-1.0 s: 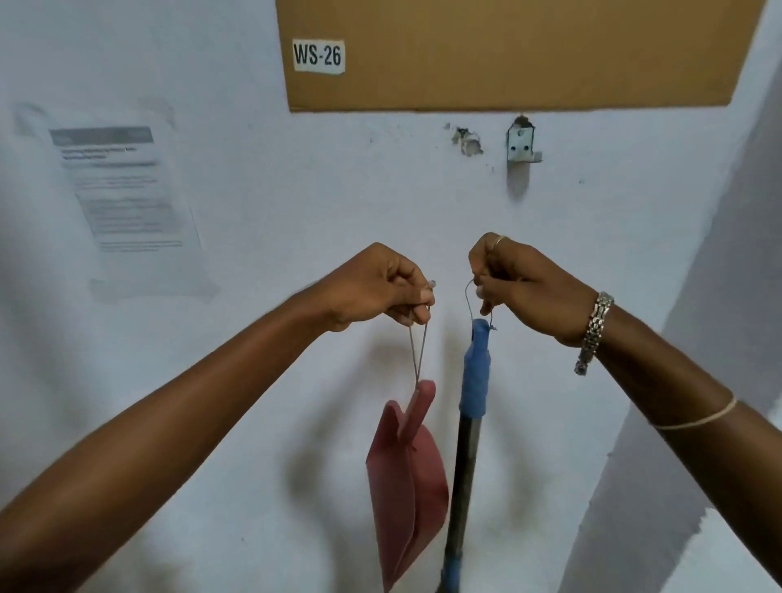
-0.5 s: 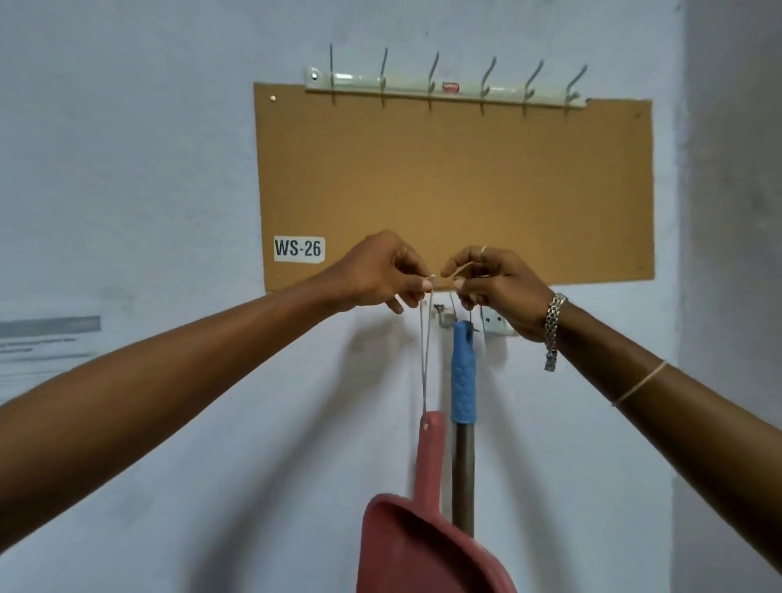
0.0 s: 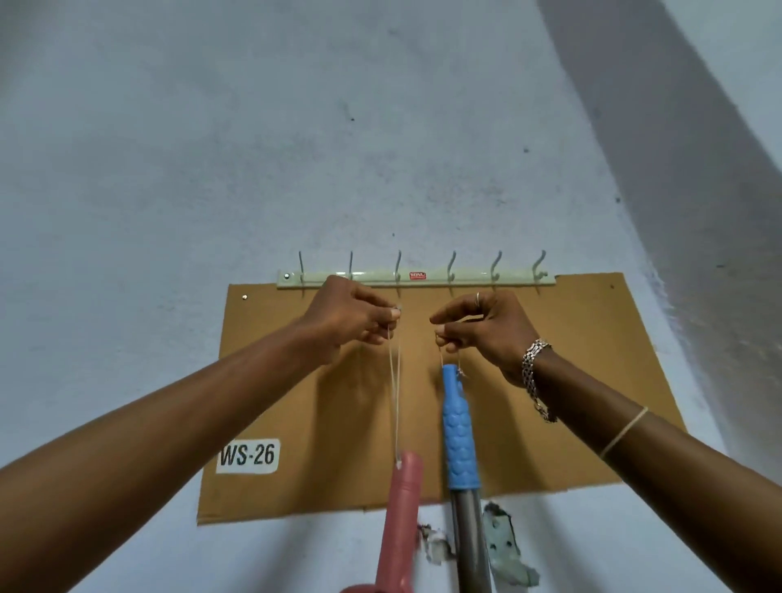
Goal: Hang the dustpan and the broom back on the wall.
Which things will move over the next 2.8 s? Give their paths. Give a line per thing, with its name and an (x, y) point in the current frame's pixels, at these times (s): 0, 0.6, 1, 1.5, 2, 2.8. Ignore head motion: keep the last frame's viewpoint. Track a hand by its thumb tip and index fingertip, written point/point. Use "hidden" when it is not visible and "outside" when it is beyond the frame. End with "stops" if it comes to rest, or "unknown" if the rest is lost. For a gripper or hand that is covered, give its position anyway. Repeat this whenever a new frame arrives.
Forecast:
pink plastic dustpan: (396, 562) (417, 469) (420, 485) (430, 507) (421, 530) (406, 571)
broom with blue-tipped metal handle: (467, 514) (471, 419) (481, 400) (486, 396) (477, 410) (460, 413)
left hand: (396, 317)/(394, 315) (416, 251)/(412, 247) (406, 242)/(402, 244) (394, 252)/(398, 255) (391, 270)/(387, 267) (389, 291)/(391, 288)
right hand: (442, 331)/(438, 323) (444, 264)/(443, 257) (452, 248)/(452, 236) (456, 247)/(450, 241) (459, 267)/(459, 261) (462, 281)/(455, 277)

